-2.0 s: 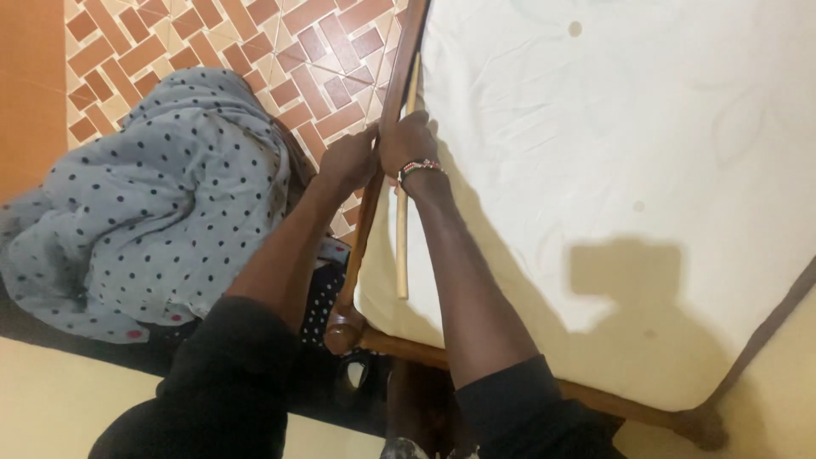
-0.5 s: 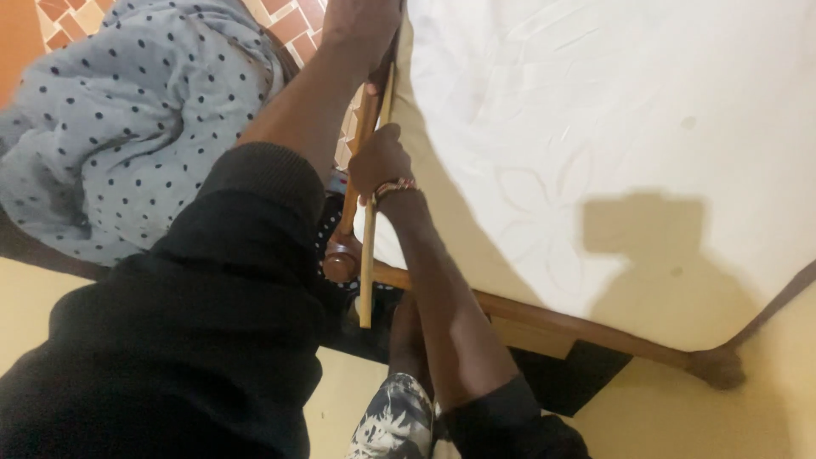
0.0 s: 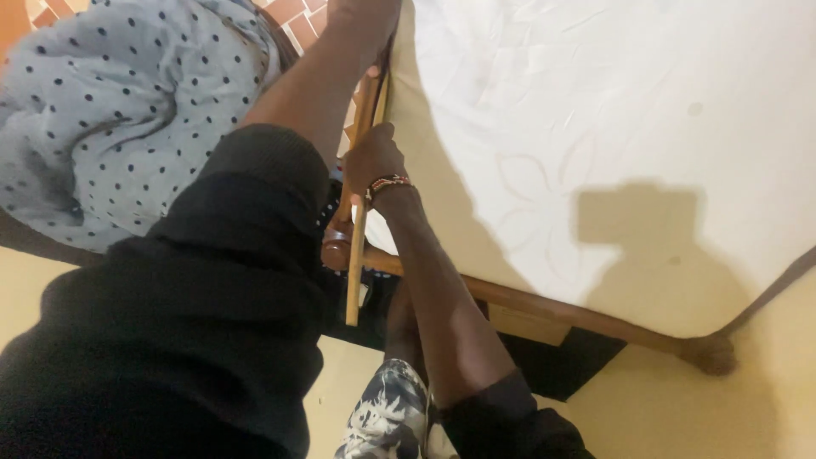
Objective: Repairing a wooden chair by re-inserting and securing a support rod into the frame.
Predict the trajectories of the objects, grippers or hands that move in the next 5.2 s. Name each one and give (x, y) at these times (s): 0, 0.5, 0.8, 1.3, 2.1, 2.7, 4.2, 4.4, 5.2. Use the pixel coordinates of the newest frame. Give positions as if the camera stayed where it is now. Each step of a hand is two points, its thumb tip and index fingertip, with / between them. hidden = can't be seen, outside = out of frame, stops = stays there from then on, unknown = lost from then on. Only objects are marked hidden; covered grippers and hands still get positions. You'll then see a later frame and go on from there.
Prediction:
long wooden cooking spoon: (367, 166) (374, 133) (383, 234) (388, 262) (365, 286) (364, 261) (368, 298) (365, 279) (364, 274)
right hand: (348, 162)/(375, 154) (365, 171)/(382, 164) (372, 223)/(383, 230) (372, 231)/(371, 240) (349, 254)/(349, 257) (350, 224)/(362, 222) (344, 260)/(352, 254) (346, 236)/(362, 229) (360, 234)/(384, 190)

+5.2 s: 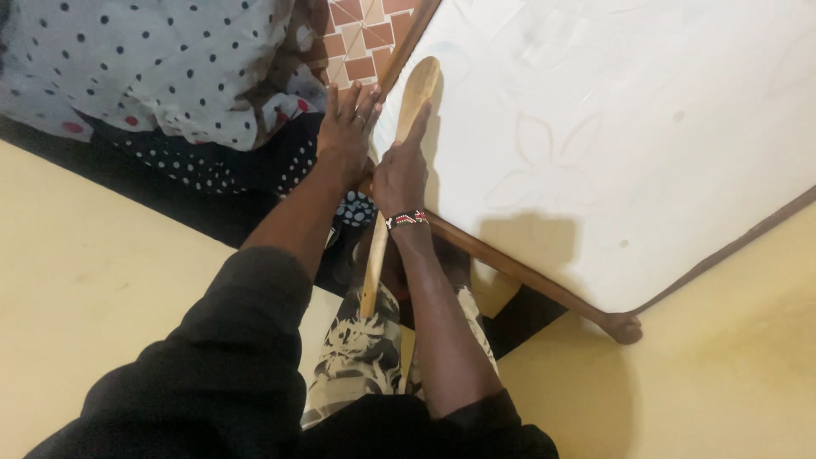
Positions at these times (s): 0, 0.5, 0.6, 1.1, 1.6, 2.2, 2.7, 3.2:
long wooden cooking spoon: (391, 185) (388, 183) (380, 192) (375, 204) (383, 197) (387, 173) (383, 168) (376, 166)
left hand: (376, 164)/(379, 101) (377, 167)/(380, 103) (372, 172)/(380, 102) (361, 180)/(383, 106) (354, 178)/(382, 100) (358, 167)/(382, 96) stops
right hand: (396, 142)/(438, 100) (385, 141)/(430, 86) (374, 152)/(421, 100) (368, 157)/(418, 110) (377, 163)/(417, 113) (373, 140)/(424, 86) (378, 133)/(428, 78) (373, 118)/(420, 79)

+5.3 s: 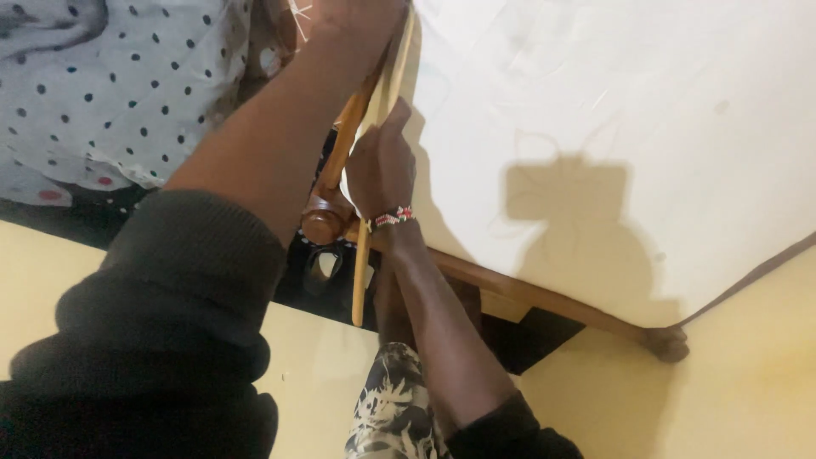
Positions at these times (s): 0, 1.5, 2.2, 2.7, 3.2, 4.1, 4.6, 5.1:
long wooden cooking spoon: (374, 159) (401, 115) (396, 116) (403, 74) (406, 81) (394, 129) (371, 184) (419, 102)
right hand: (368, 127)/(395, 104) (397, 29)/(428, 4) (388, 45)/(413, 32) outside outside (385, 62)/(427, 25) (363, 126)/(384, 112) (424, 21)/outside

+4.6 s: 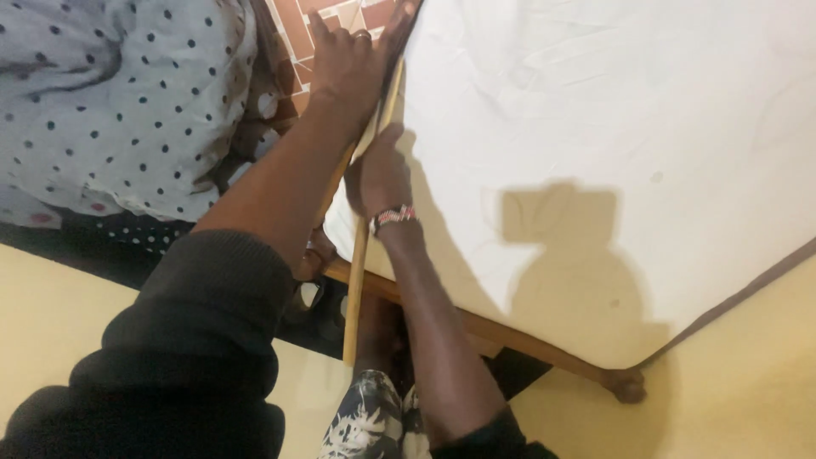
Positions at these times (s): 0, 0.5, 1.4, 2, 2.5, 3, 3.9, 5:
long wooden cooking spoon: (366, 207) (415, 135) (399, 109) (432, 95) (436, 76) (459, 34) outside outside
left hand: (390, 81)/(394, 17) (372, 97)/(385, 17) (369, 105)/(387, 24) (375, 92)/(406, 8) unknown
right hand: (362, 152)/(383, 141) (423, 65)/(456, 47) (389, 94)/(416, 77) (424, 79)/(446, 48) (433, 43)/(449, 31) (460, 6)/outside outside outside

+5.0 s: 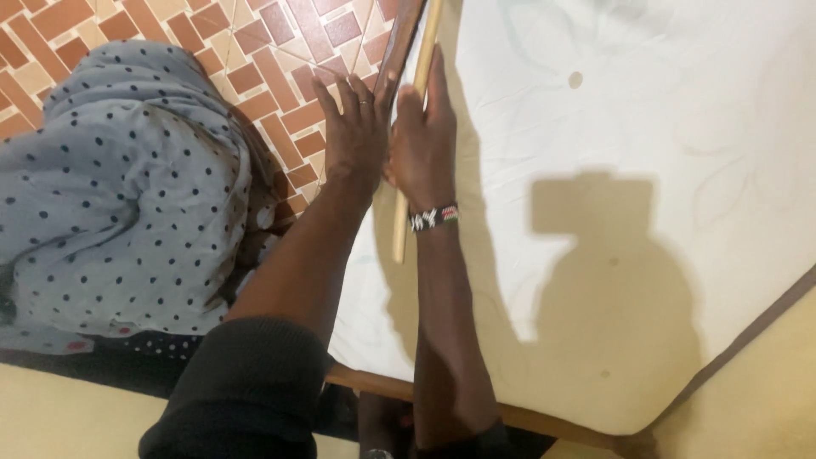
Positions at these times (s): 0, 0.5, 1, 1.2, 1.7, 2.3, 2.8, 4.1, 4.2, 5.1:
long wooden cooking spoon: (417, 102) (422, 99) (416, 137) (420, 116) (407, 223) (371, 359) (346, 410) (313, 421) (308, 437) (310, 384)
left hand: (382, 165)/(388, 77) (379, 151)/(388, 77) (372, 163)/(391, 80) (367, 185)/(381, 94) (389, 137)/(388, 99) (369, 322)/(376, 308) (357, 322)/(353, 313) (340, 365)/(336, 348) (332, 393)/(330, 371) (338, 336)/(333, 324)
right hand: (418, 80)/(444, 38) (421, 72)/(432, 41) (409, 137)/(440, 93) (412, 138)/(439, 96) (388, 245)/(390, 220) (355, 344)/(355, 329) outside outside outside outside

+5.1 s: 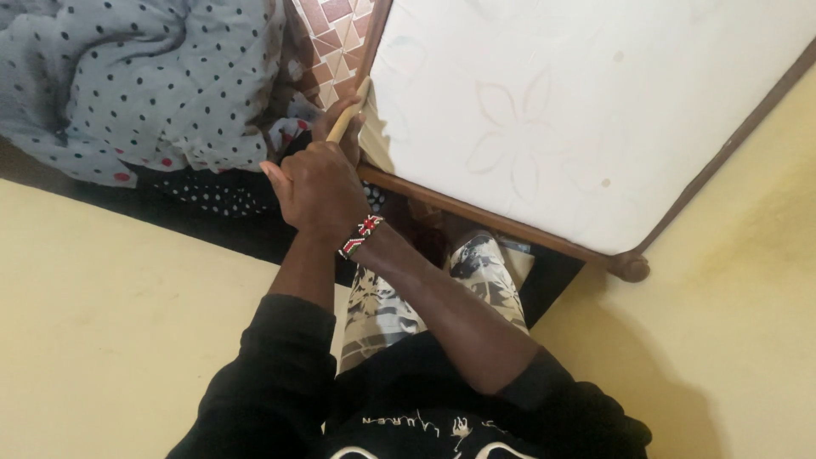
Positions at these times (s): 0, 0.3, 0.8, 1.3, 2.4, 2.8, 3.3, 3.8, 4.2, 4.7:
long wooden cooking spoon: (342, 124) (354, 118) (338, 141) (358, 133) (399, 204) (390, 202) (397, 221) (419, 217) (440, 233) (471, 263)
left hand: (363, 113)/(359, 100) (293, 124)/(352, 104) (357, 133)/(354, 119) (327, 140)/(355, 118) (418, 207)/(409, 199) (412, 198)/(401, 195) (423, 214)/(415, 215) (439, 221)/(433, 222) (445, 221)/(445, 225) (471, 266)/(473, 251)
right hand: (265, 168)/(296, 188) (281, 139)/(309, 172) (267, 171)/(293, 192) (299, 164)/(341, 198) (417, 215)/(412, 239) (395, 209)/(400, 236) (385, 231)/(406, 246) (408, 234)/(431, 258) (452, 239)/(450, 248) (480, 297)/(486, 310)

